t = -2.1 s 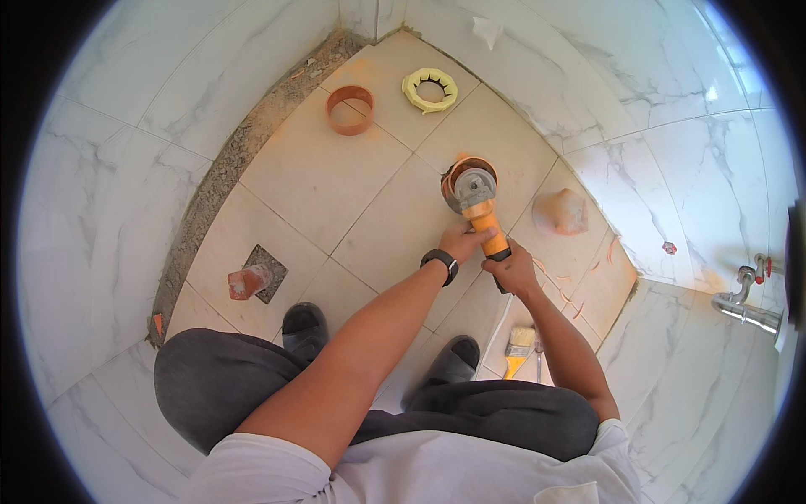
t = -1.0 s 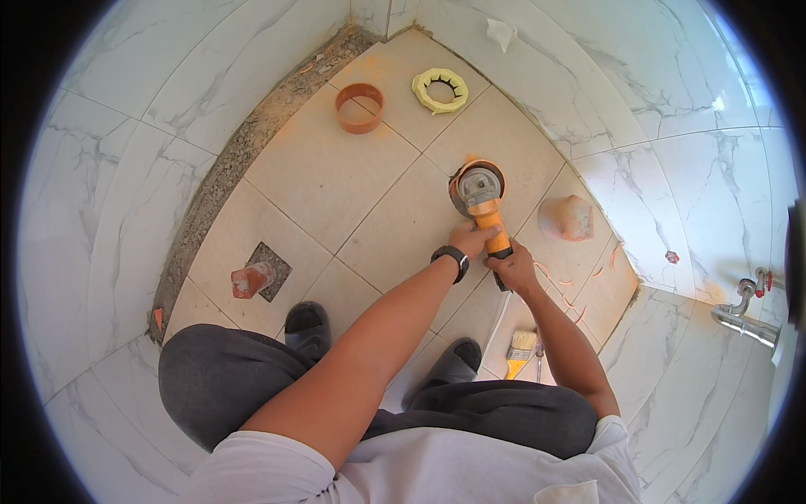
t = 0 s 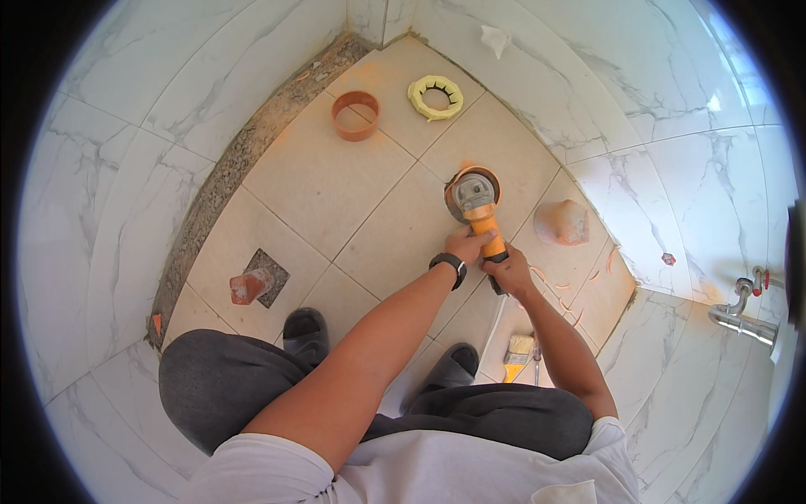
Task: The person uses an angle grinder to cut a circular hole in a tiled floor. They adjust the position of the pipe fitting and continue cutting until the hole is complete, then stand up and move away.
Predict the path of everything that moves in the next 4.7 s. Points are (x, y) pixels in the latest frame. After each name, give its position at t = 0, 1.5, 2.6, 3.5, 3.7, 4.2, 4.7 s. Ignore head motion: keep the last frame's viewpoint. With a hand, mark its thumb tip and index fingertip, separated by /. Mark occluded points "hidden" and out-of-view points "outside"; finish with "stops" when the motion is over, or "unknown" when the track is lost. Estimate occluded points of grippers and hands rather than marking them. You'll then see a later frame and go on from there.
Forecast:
orange angle grinder: (482, 222) (479, 221) (484, 221) (511, 235) (545, 243) (545, 248) (551, 250)
left hand: (493, 232)/(484, 227) (492, 233)/(482, 228) (494, 224)/(485, 226) (494, 248)/(487, 247) (450, 215)/(441, 214) (437, 199)/(432, 196) (439, 195)/(433, 194)
right hand: (484, 265)/(492, 255) (479, 265)/(487, 261) (481, 262)/(489, 260) (511, 287)/(523, 274) (533, 296)/(546, 281) stops

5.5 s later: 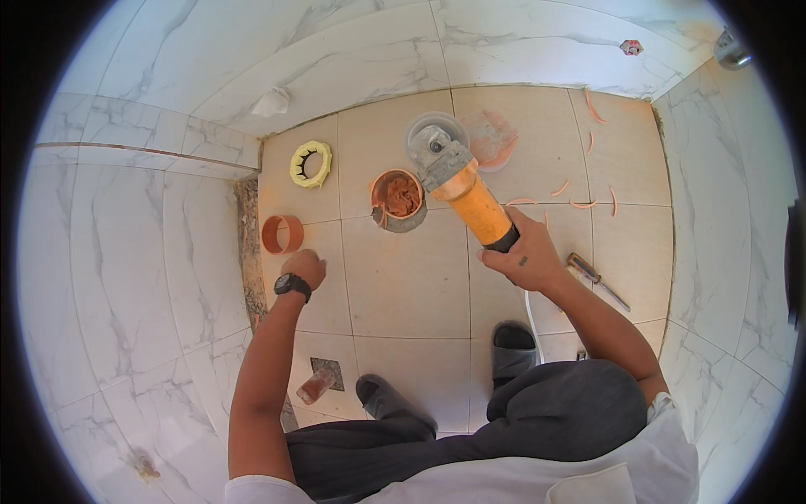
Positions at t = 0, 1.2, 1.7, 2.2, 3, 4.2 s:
orange angle grinder: (463, 189) (450, 214) (430, 209) (432, 217) (420, 218) (423, 218)
thin orange pipe shaving: hidden (239, 314) (257, 321) stops
thin orange pipe shaving: (382, 214) (257, 313) (269, 316) stops
left hand: (323, 265)/(314, 264) (250, 338)/(240, 327) (420, 278)/(409, 274) (447, 227)/(477, 231) (421, 225)/(442, 236) (430, 224)/(447, 236)
right hand: (485, 255)/(494, 222) (490, 259)/(489, 228) (474, 248)/(482, 226) (444, 270)/(467, 250) (428, 258)/(444, 254) (428, 259)/(445, 257)

